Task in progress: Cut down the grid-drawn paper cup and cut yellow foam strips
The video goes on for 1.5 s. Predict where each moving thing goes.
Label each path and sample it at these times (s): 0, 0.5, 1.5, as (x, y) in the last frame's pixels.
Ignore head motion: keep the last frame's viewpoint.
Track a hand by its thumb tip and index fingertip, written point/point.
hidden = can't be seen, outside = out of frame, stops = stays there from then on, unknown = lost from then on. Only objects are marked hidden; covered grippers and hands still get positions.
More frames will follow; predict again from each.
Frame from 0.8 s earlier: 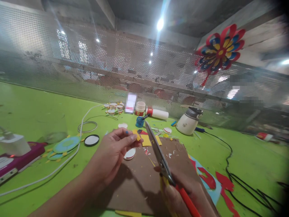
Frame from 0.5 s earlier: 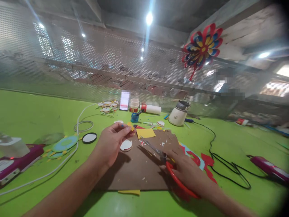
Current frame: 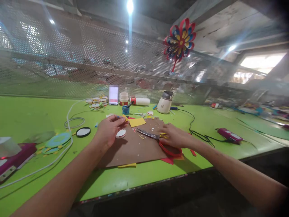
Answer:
red and yellow handled scissors: (159, 139) (170, 134) (170, 134)
small yellow foam piece: (125, 118) (132, 122) (133, 127)
left hand: (128, 118)/(124, 119) (137, 123)/(134, 124) (139, 130)/(135, 126)
right hand: (156, 137)/(154, 132) (131, 123)/(131, 123) (141, 131)/(144, 133)

